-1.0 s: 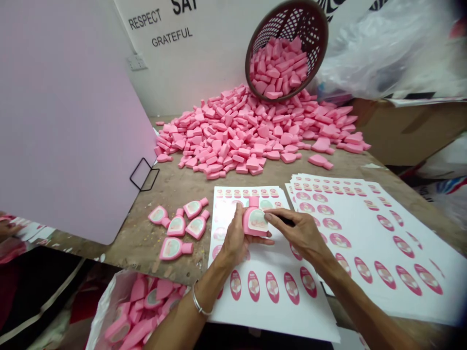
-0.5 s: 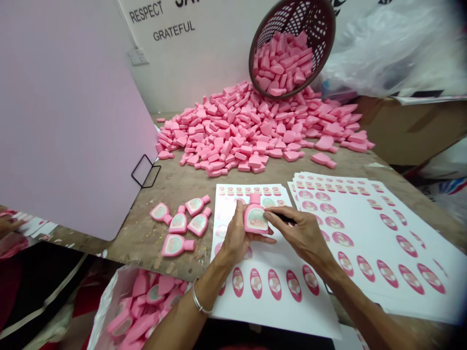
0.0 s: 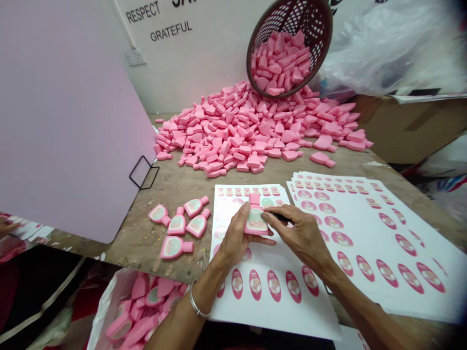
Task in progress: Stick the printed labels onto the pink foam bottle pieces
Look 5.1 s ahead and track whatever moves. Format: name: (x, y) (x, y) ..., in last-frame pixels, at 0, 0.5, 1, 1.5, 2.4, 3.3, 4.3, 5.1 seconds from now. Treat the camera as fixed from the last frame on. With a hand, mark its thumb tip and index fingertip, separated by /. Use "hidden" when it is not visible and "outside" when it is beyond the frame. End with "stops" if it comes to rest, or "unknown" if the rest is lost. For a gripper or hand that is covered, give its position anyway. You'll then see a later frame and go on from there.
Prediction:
black tweezers: (280, 217) (267, 205) (265, 205) (263, 204) (267, 198) (267, 202) (263, 197) (264, 166)
pink bottle: (256, 218) (256, 228) (208, 220) (170, 214) stops
pink bottle: hidden hidden (244, 166) (245, 208) (244, 206) (243, 207) (242, 208) (197, 220)
green printed label: (257, 219) (255, 231) hidden hidden hidden hidden hidden hidden
green printed label: (267, 203) (267, 203) (267, 203) (267, 203) (267, 203) (244, 208) (242, 208) hidden
left hand: (252, 204)/(266, 207) (272, 239)/(267, 225) (199, 207)/(195, 199) (246, 199)/(249, 201) (249, 198)/(248, 200) (228, 191)/(249, 198) (252, 203)/(251, 200) (225, 193)/(227, 194)
right hand: (264, 216)/(261, 213) (256, 215)/(264, 192) (245, 160)/(259, 157) (255, 206)/(257, 196) (262, 197)/(265, 199) (251, 201)/(247, 199) (251, 199)/(256, 190) (252, 173)/(262, 170)

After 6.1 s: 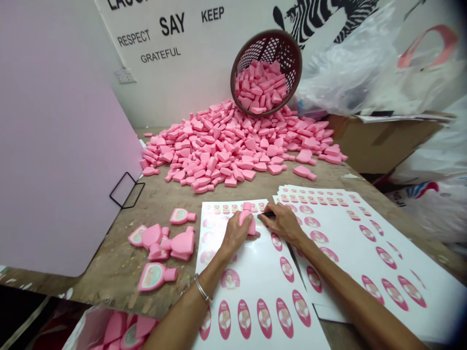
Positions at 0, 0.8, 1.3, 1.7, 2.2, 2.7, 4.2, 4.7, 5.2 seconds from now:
black tweezers: (268, 215) (274, 213) (269, 223) (264, 224) (259, 223) (285, 221) (425, 307) (348, 253) (301, 219)
pink bottle: (247, 220) (245, 220) (245, 224) (242, 225) (241, 225) (213, 240) (180, 225) stops
sticker sheet: (250, 272) (250, 272) (250, 272) (250, 272) (250, 272) (250, 272) (335, 266) (329, 245) (324, 227)
green printed label: (257, 219) (257, 218) (245, 227) (239, 230) (238, 229) (207, 245) hidden hidden hidden
left hand: (256, 211)/(251, 217) (250, 210)/(249, 215) (228, 210)/(250, 217) (224, 212)/(248, 219) (243, 227)/(247, 222) (214, 241)/(215, 238) (227, 297)/(228, 271) (229, 303)/(233, 275) (199, 267)/(201, 250)
right hand: (261, 214)/(266, 216) (264, 213)/(272, 214) (253, 220)/(249, 216) (248, 222)/(245, 217) (247, 222)/(249, 213) (263, 230)/(271, 216) (385, 285)/(390, 298) unknown

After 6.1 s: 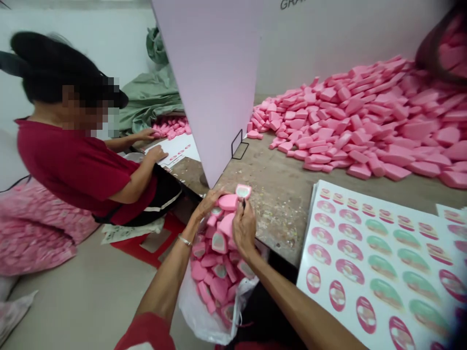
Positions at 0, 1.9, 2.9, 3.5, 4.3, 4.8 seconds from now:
black tweezers: (243, 204) (419, 153) (448, 247) outside outside outside
pink bottle: hidden hidden (424, 245) (446, 303) stops
bunch of pink bottles: (332, 151) (349, 172) stops
left hand: (223, 187)/(233, 197) (335, 133)/(334, 131) (430, 230)/(423, 238) outside/(443, 303) outside/(445, 302) outside/(446, 298)
right hand: (241, 203)/(236, 198) (407, 149)/(399, 150) (425, 243)/(435, 257) outside outside (466, 309)/outside

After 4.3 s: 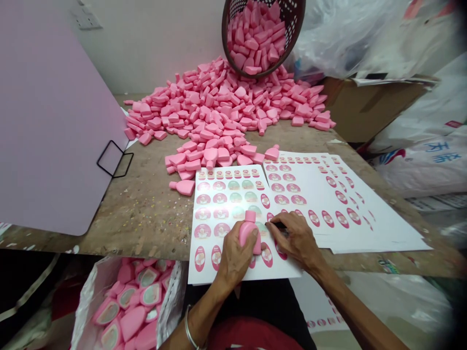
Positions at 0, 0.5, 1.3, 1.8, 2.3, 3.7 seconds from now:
black tweezers: (278, 226) (274, 224) (269, 233) (260, 231) (270, 214) (189, 186)
pink bottle: (250, 234) (248, 233) (243, 232) (241, 233) (240, 234) (151, 218)
green printed label: (262, 231) (260, 229) (243, 237) (241, 237) (239, 239) (150, 217)
left hand: (259, 228)/(257, 229) (258, 226)/(256, 227) (225, 216)/(247, 218) (243, 226)/(247, 221) (232, 223)/(251, 231) (165, 204)/(167, 198)
right hand: (268, 224)/(271, 226) (268, 224)/(271, 222) (254, 232)/(251, 226) (250, 232)/(247, 223) (263, 215)/(259, 205) (181, 200)/(189, 191)

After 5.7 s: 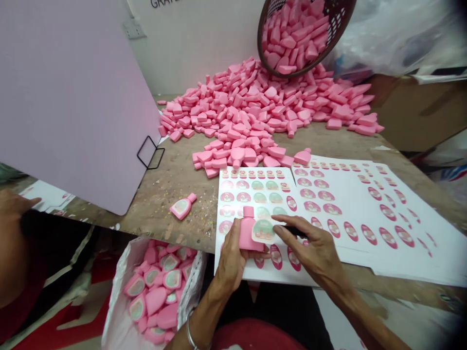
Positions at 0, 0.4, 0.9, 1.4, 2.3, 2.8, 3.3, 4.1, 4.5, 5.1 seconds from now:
black tweezers: (292, 229) (278, 233) (275, 231) (273, 231) (242, 164) (261, 211) (279, 207) (293, 206) (282, 213) (275, 212)
pink bottle: (251, 231) (250, 234) (249, 232) (248, 233) (186, 208) (180, 206) stops
pink bottle: hidden hidden hidden hidden (237, 156) (242, 231) (251, 218) stops
green printed label: (263, 231) (252, 236) (250, 234) (249, 233) (199, 213) (180, 204) stops
green printed label: hidden hidden hidden hidden (264, 213) (264, 213) (264, 213) (269, 209) (255, 217) (251, 217)
left hand: (239, 218)/(253, 220) (235, 217)/(259, 222) (234, 217)/(256, 225) (257, 235)/(256, 223) (189, 202)/(186, 198) (251, 233)/(253, 237) (263, 211)/(259, 215) (251, 205)/(255, 209) (235, 200)/(256, 204) (255, 210)/(259, 207)
right hand: (278, 227)/(275, 219) (266, 232)/(261, 228) (262, 231)/(258, 227) (262, 231)/(259, 225) (235, 160)/(245, 164) (260, 224)/(250, 215) (276, 207)/(277, 209) (277, 204)/(285, 207) (264, 209)/(260, 207) (262, 210)/(261, 203)

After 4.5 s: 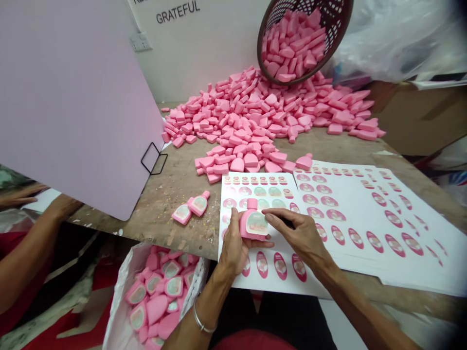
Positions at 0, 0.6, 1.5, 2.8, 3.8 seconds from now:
black tweezers: (283, 220) (276, 218) (305, 161) (300, 214) (303, 215)
pink bottle: (253, 222) (252, 222) (200, 213) (199, 203) (199, 203)
pink bottle: hidden hidden (292, 163) (277, 223) (277, 223)
green printed label: (257, 224) (252, 223) (200, 214) (201, 204) (201, 204)
left hand: (237, 206)/(257, 210) (256, 217)/(260, 213) (196, 208)/(198, 208) (287, 214)/(282, 217) (285, 215)/(282, 216)
right hand: (266, 216)/(262, 213) (263, 216)/(263, 209) (293, 165)/(298, 160) (297, 212)/(299, 215) (296, 215)/(300, 214)

